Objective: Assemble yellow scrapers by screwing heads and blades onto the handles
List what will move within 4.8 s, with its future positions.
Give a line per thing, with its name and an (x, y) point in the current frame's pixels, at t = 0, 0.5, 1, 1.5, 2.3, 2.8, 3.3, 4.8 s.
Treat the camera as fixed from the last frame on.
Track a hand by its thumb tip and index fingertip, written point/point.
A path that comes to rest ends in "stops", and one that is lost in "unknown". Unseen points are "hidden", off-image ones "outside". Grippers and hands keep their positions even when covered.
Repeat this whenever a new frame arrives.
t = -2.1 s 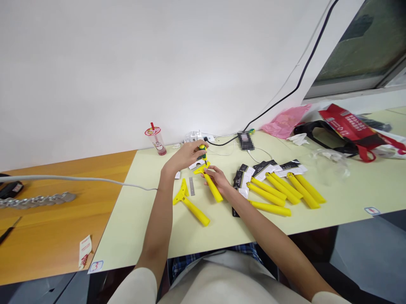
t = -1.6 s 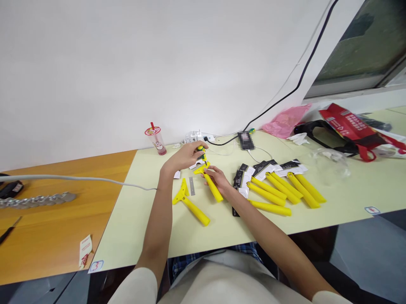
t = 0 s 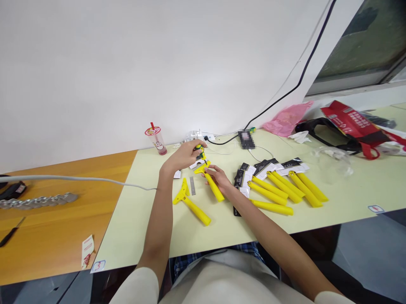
left hand: (201, 150)/(208, 148) (199, 153)/(207, 151) (193, 154)/(204, 151) (202, 149)/(208, 151) (199, 147)/(201, 145) (196, 149)/(204, 145) (211, 144)/(212, 143) (203, 155)/(201, 149)

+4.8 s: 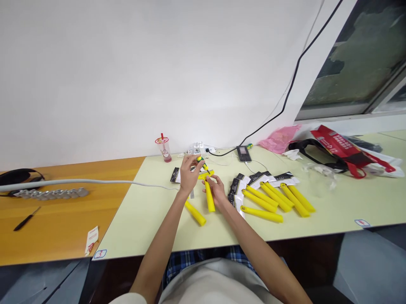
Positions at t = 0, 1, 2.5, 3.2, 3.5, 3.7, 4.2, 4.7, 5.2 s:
green and yellow screwdriver: (202, 163) hidden (200, 176) (205, 127) (197, 123) (200, 123) (202, 119) (198, 124) (204, 124)
yellow scraper with blade: (209, 188) (209, 192) (208, 190) (214, 144) (213, 139) (215, 138) (216, 137) (218, 136) (224, 134)
left hand: (203, 160)/(201, 155) (205, 183)/(206, 174) (200, 180)/(198, 169) (199, 132)/(194, 119) (192, 129)/(182, 117) (196, 133)/(188, 117) (189, 139)/(188, 118) (193, 137)/(185, 121) (193, 140)/(201, 126)
right hand: (205, 175)/(211, 176) (203, 181)/(208, 177) (204, 179)/(210, 177) (215, 131)/(220, 132) (212, 127)/(218, 126) (214, 125)/(221, 124) (214, 124)/(221, 123) (215, 125)/(221, 123) (221, 121)/(229, 120)

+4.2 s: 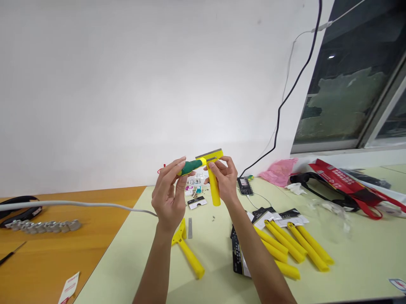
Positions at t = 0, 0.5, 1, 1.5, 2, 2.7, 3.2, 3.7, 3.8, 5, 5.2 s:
yellow scraper with blade: (213, 174) (214, 173) (219, 172) (222, 171) (223, 171) (222, 180) (217, 169) (222, 172) (222, 172) (223, 167) (223, 166)
left hand: (186, 179)/(185, 164) (190, 177)/(183, 164) (190, 179)/(196, 169) (188, 180)/(181, 167) (188, 178)/(187, 164) (181, 183)/(186, 173) (183, 176)/(182, 165) (187, 178)/(187, 166) (187, 178)/(189, 167) (189, 177)/(186, 167) (188, 178)/(184, 165)
right hand: (210, 164)/(217, 161) (211, 164)/(217, 161) (216, 161)/(224, 159) (220, 163)/(225, 160) (218, 162)/(225, 159) (216, 173)/(219, 169) (214, 167)/(216, 163) (218, 164)/(221, 162) stops

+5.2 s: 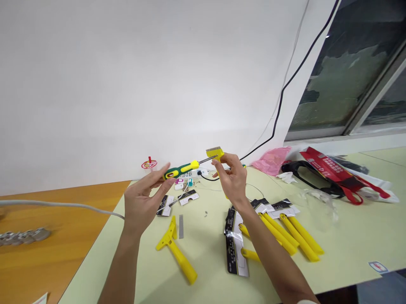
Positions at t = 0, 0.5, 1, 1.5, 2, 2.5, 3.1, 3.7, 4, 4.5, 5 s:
green and yellow screwdriver: (187, 168) (188, 169) (186, 168) (194, 177) (192, 175) (187, 175) (188, 177) (183, 175) (172, 175) (148, 173) (195, 184)
yellow scraper with blade: (218, 162) (219, 170) (220, 170) (225, 173) (221, 167) (219, 173) (220, 174) (215, 170) (220, 163) (237, 165) (244, 152)
left hand: (174, 181)/(168, 164) (170, 184)/(177, 174) (168, 182)/(173, 165) (178, 193)/(189, 176) (179, 190)/(184, 173) (174, 192)/(184, 179) (173, 192)/(182, 180) (172, 188)/(175, 175) (162, 185)/(159, 174) (143, 183)/(128, 171) (190, 191)/(190, 182)
right hand: (215, 161)/(216, 157) (214, 162)/(216, 159) (215, 161)/(217, 159) (219, 162)/(222, 157) (216, 161)/(216, 157) (214, 164)/(215, 159) (214, 165)/(216, 159) (209, 166)/(211, 160) (214, 160)/(217, 156) (238, 150)/(242, 148) (239, 151)/(240, 145)

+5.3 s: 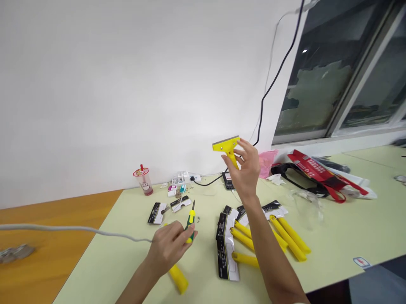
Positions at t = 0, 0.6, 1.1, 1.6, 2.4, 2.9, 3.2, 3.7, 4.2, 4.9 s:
green and yellow screwdriver: (191, 223) (188, 251) stops
yellow scraper with blade: (232, 156) (216, 167) (208, 172) (209, 170) (206, 168) (214, 164) (217, 162) (206, 168) (185, 184) (178, 188)
black and white cardboard sleeve: (180, 203) (180, 203) (180, 203) (182, 201) (155, 176) (178, 187) (180, 187) (186, 181) (184, 175) (174, 171)
left hand: (190, 229)/(195, 226) (189, 266)/(194, 263) (170, 261)/(175, 258) (182, 209)/(178, 198) (152, 183)/(152, 181) (171, 195)/(172, 198) (173, 197)/(176, 199) (177, 192)/(185, 192) (176, 186)/(180, 184) (163, 174)/(160, 176)
right hand: (226, 155)/(236, 142) (208, 161)/(213, 156) (201, 167)/(206, 163) (205, 169)/(206, 159) (200, 166)/(209, 151) (207, 163)/(228, 138) (209, 161)/(231, 145) (199, 166)/(220, 152) (197, 166)/(194, 173) (186, 176)/(186, 168)

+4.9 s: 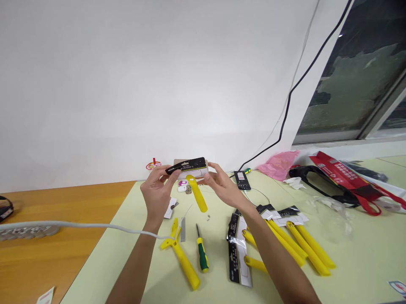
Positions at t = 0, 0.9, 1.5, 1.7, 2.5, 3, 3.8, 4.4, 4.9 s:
yellow scraper with blade: (193, 186) (199, 187) (200, 187) (200, 187) (199, 188) (202, 178) (201, 171) (195, 175) (195, 178)
black and white cardboard sleeve: (190, 168) (190, 167) (192, 173) (190, 174) (191, 177) (202, 169) (192, 163) (185, 160) (186, 161)
left hand: (179, 170)/(176, 172) (187, 174)/(174, 159) (195, 180)/(178, 157) (193, 179)/(177, 156) (178, 170)/(182, 159) (175, 165)/(178, 160) (194, 178)/(184, 160) (181, 169)/(173, 159) (182, 171)/(174, 161)
right hand: (203, 174)/(201, 165) (195, 188)/(194, 180) (195, 189)/(200, 178) (195, 190)/(201, 178) (194, 192)/(199, 170) (197, 183)/(195, 175) (206, 176)/(202, 156) (194, 181)/(199, 163) (192, 185)/(198, 168)

